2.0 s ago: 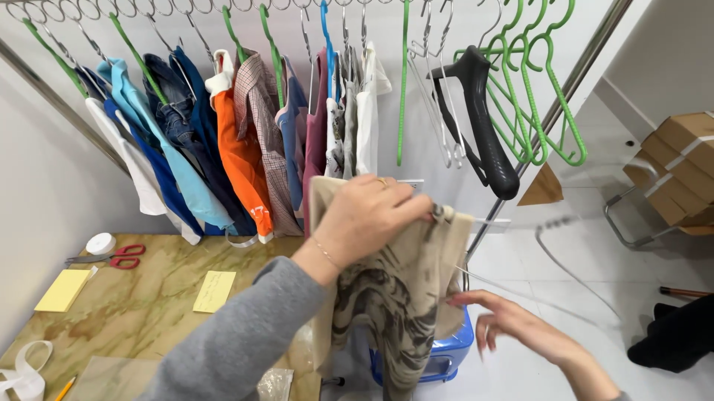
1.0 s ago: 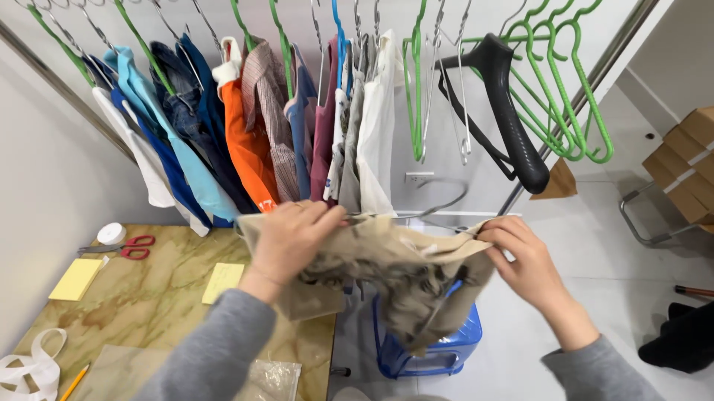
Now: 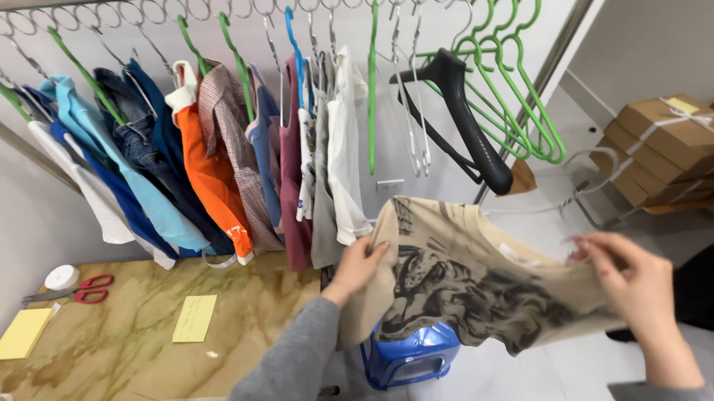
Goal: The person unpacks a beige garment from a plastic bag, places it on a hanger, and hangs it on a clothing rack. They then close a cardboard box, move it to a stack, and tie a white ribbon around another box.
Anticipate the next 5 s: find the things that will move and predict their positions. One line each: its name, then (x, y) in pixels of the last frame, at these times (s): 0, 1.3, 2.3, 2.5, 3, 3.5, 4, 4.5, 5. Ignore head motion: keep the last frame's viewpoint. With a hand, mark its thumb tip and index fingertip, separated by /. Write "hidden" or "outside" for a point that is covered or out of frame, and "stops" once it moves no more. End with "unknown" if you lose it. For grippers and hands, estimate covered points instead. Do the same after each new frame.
beige printed T-shirt: (474, 278) (360, 121) (366, 147) (366, 162) (364, 177) (364, 177) (364, 177) hidden hidden
silver wire hanger: (541, 212) (363, 68) (359, 62) (359, 62) (359, 62) hidden hidden hidden hidden
left hand: (387, 244)/(389, 243) (345, 120)/(351, 118) (367, 212)/(380, 209) (369, 232)/(379, 224) (282, 306)/(292, 278) outside outside unknown
right hand: (589, 247)/(576, 241) (363, 113)/(361, 95) (375, 206)/(379, 185) (380, 247)/(381, 228) (378, 266)/(379, 238) (306, 322)/(297, 310) outside outside outside

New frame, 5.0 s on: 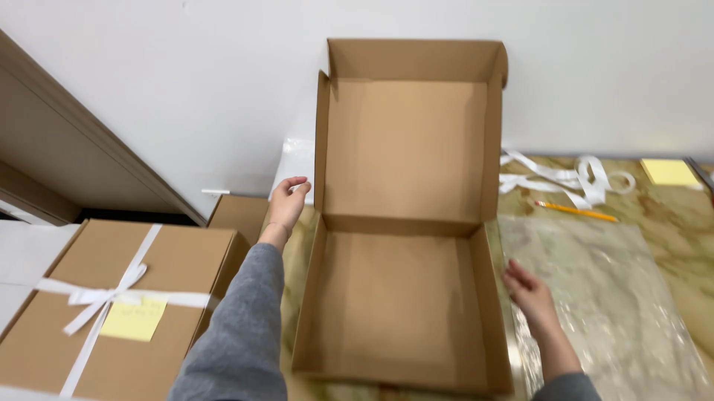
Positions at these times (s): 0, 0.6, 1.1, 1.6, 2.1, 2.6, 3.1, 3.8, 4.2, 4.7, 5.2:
plain cardboard mailer box: (404, 234) (408, 222) (421, 289) (402, 337) (399, 330) (396, 333) (413, 336) (408, 326) (402, 371) (414, 394) outside
left hand: (307, 185)/(306, 180) (320, 140)/(323, 131) (266, 273)/(298, 259) (278, 385)/(292, 369) (291, 388)/(286, 365) (283, 384)/(284, 353) (249, 324)/(250, 293) (246, 337)/(241, 285) (216, 329)/(255, 293) outside/(229, 350) outside
right hand: (505, 274)/(509, 261) (493, 280)/(495, 268) (598, 307)/(557, 292) (527, 398)/(532, 392) outside/(517, 395) (542, 396)/(515, 388) outside/(608, 318) (602, 327)/(590, 305) (670, 383)/(607, 328) outside/(631, 384) outside

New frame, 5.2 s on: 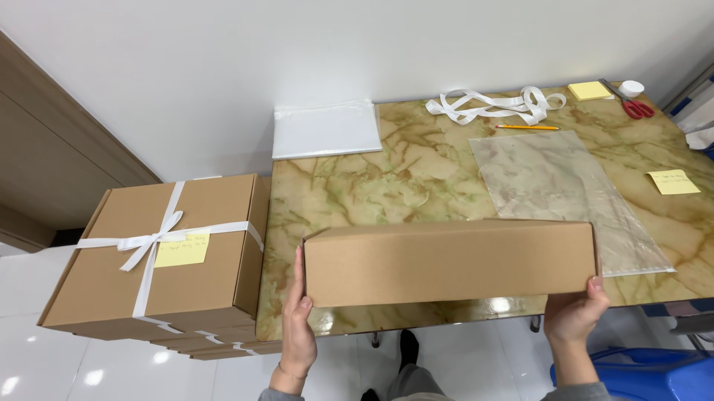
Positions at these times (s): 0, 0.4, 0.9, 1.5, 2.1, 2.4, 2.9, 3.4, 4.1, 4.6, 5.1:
plain cardboard mailer box: (448, 263) (406, 211) (394, 195) (401, 184) (353, 191) (279, 289) (6, 330) outside outside outside (10, 136)
left hand: (306, 294)/(299, 249) (308, 261)/(301, 238) (322, 243)/(314, 245) (319, 240)/(311, 234) (231, 341)/(222, 310) outside outside outside outside outside outside
right hand: (592, 281)/(586, 246) (526, 241)/(513, 232) (480, 223)/(477, 224) (497, 228)/(494, 231) (517, 254)/(516, 254) (477, 326)/(476, 325) (272, 313)/(276, 309) (101, 306)/(105, 305) outside/(2, 203) (47, 167)/(53, 158) (82, 148)/(104, 139)

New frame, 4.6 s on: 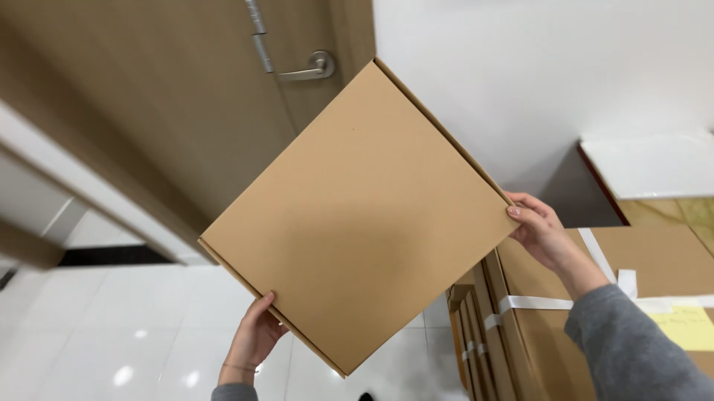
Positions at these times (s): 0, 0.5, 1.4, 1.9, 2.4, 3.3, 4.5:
plain cardboard mailer box: (359, 217) (393, 173) (474, 185) (487, 215) (500, 228) (512, 203) (512, 203)
left hand: (274, 293)/(288, 287) (324, 208)/(321, 197) (431, 178)/(423, 175) (451, 202)/(449, 209) (461, 215)/(461, 221) (550, 110)/(546, 111) outside
right hand: (510, 211)/(501, 199) (492, 185)/(498, 174) (546, 180)/(553, 179) (572, 183)/(579, 185) (590, 175)/(596, 179) (629, 143)/(645, 144) outside

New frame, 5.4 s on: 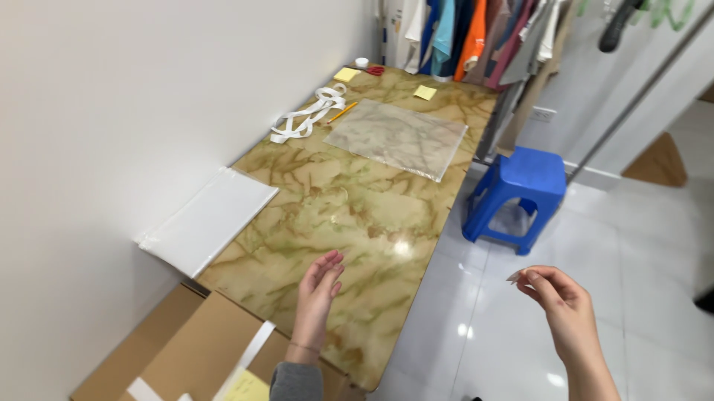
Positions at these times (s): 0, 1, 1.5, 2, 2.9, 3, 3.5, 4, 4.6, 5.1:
left hand: (339, 267)/(337, 255) (357, 183)/(347, 180) (325, 146)/(317, 145) (339, 126)/(329, 131) (336, 147)/(321, 154) (345, 156)/(328, 165) (461, 340)/(442, 353) outside outside outside
right hand: (531, 273)/(520, 281) (456, 134)/(450, 138) (422, 94)/(417, 97) (400, 75)/(394, 78) (367, 83)/(365, 86) (362, 91)/(360, 94) (364, 193)/(363, 197) (356, 303)/(354, 312) (246, 291)/(242, 295) (275, 298)/(279, 289)

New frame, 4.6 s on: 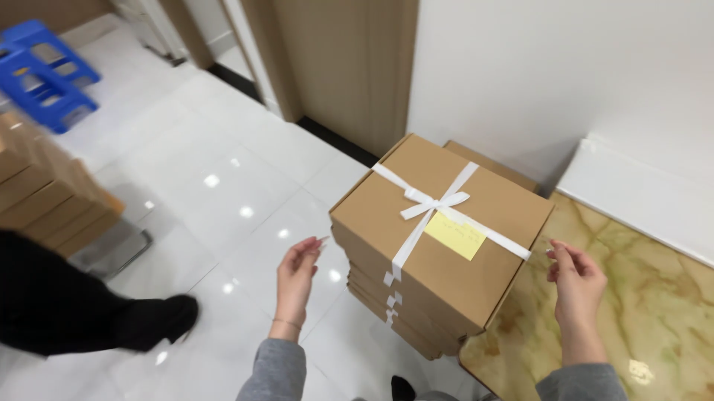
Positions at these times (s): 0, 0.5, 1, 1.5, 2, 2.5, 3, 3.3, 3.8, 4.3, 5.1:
cardboard box with white ribbon: (438, 223) (438, 223) (436, 215) (473, 200) (657, 345) outside outside outside outside stops
yellow handwritten sticky note: (455, 234) (455, 234) (455, 234) (455, 234) (455, 234) (455, 234) (455, 234) (455, 234) (455, 234) (455, 234) outside
left hand: (314, 251)/(316, 241) (351, 179)/(352, 173) (357, 174)/(364, 180) (379, 155)/(390, 154) (528, 259)/(523, 243) (617, 337)/(588, 315) (635, 330)/(609, 310) (643, 326)/(607, 305) (654, 339)/(650, 303) outside outside
right hand: (560, 246)/(554, 242) (553, 277)/(561, 282) (509, 280)/(510, 288) (553, 302)/(557, 304) outside outside outside outside outside outside outside

